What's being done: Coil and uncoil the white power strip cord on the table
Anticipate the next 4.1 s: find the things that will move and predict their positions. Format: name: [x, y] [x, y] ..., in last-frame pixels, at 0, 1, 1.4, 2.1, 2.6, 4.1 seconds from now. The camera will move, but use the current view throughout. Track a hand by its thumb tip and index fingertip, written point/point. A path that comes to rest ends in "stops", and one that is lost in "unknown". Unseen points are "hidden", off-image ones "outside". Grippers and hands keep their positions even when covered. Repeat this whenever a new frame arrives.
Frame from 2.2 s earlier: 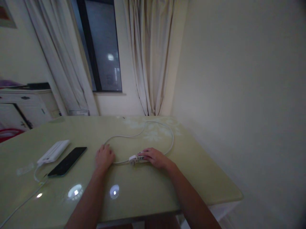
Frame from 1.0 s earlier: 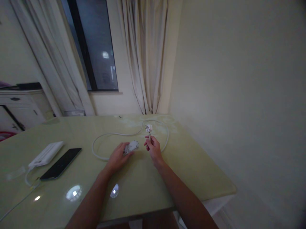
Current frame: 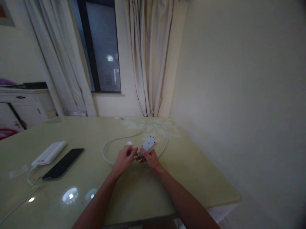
white power strip with cord: [149, 144] [150, 142] [146, 141] [141, 144] [143, 147] [145, 153]
left hand: [138, 149]/[135, 154] [142, 159]/[140, 156] [140, 154]/[137, 152] [137, 150]/[133, 144] [138, 149]/[135, 145] [130, 144]/[133, 149]
right hand: [140, 149]/[139, 151] [143, 146]/[145, 149] [147, 144]/[146, 146] [134, 161]/[138, 158] [142, 153]/[138, 146] [145, 149]/[150, 150]

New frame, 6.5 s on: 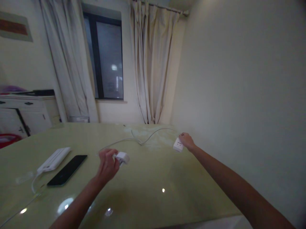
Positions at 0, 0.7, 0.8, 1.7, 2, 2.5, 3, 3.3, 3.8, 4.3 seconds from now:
white power strip with cord: [178, 144] [151, 166] [153, 164] [149, 178] [149, 180] [164, 170] [159, 161] [159, 159] [158, 161] [150, 166]
left hand: [117, 157]/[117, 153] [137, 154]/[139, 152] [135, 152]/[135, 154] [140, 154]/[138, 149] [128, 148]/[124, 147] [142, 158]/[139, 164] [143, 158]/[144, 148] [143, 161]/[143, 147] [139, 158]/[138, 146] [138, 156]/[137, 151]
right hand: [179, 138]/[178, 139] [151, 152]/[149, 150] unknown

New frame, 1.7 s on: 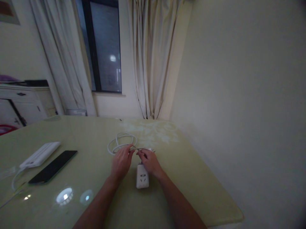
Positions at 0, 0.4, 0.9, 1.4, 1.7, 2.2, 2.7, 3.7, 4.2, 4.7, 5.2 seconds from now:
white power strip with cord: [142, 176] [142, 179] [159, 169] [154, 159] [154, 156] [152, 159] [144, 164] [174, 140] [153, 134] [156, 131] [171, 130]
left hand: [133, 151]/[132, 146] [121, 144]/[117, 143] [136, 155]/[133, 161] [137, 155]/[138, 144] [137, 158]/[138, 144] [133, 155]/[133, 142] [132, 153]/[131, 147] [140, 160]/[145, 154] [142, 173]/[146, 163] [144, 168]/[143, 165] [142, 164]/[140, 157]
right hand: [138, 152]/[136, 157] [139, 154]/[138, 157] [154, 144]/[151, 148] [150, 146]/[149, 143] [151, 146]/[149, 143] [151, 148]/[149, 138] [144, 153]/[142, 142] [158, 141]/[154, 145] [154, 142]/[149, 145] [158, 141]/[153, 141] [167, 141]/[161, 140]

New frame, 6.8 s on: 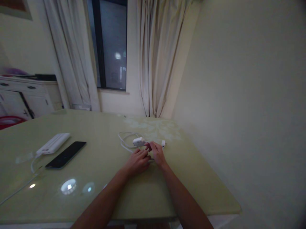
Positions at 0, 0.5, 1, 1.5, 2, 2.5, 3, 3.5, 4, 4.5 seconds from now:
white power strip with cord: [139, 142] [137, 145] [136, 146] [140, 141] [139, 139] [137, 144] [136, 150] [122, 154] [87, 158] [123, 155]
left hand: [148, 164]/[150, 160] [147, 163]/[149, 160] [148, 165]/[153, 161] [145, 155]/[139, 155] [141, 153]/[139, 141] [136, 151]/[137, 140] [140, 150]/[139, 144] [139, 152]/[141, 149] [117, 146]/[116, 148] [130, 133]/[127, 138]
right hand: [151, 142]/[146, 146] [151, 143]/[143, 146] [150, 143]/[146, 150] [155, 141]/[151, 148] [152, 144]/[150, 152] [148, 146]/[144, 152] [147, 148]/[143, 154] [145, 149]/[143, 156] [154, 145]/[160, 153] [151, 139]/[156, 146]

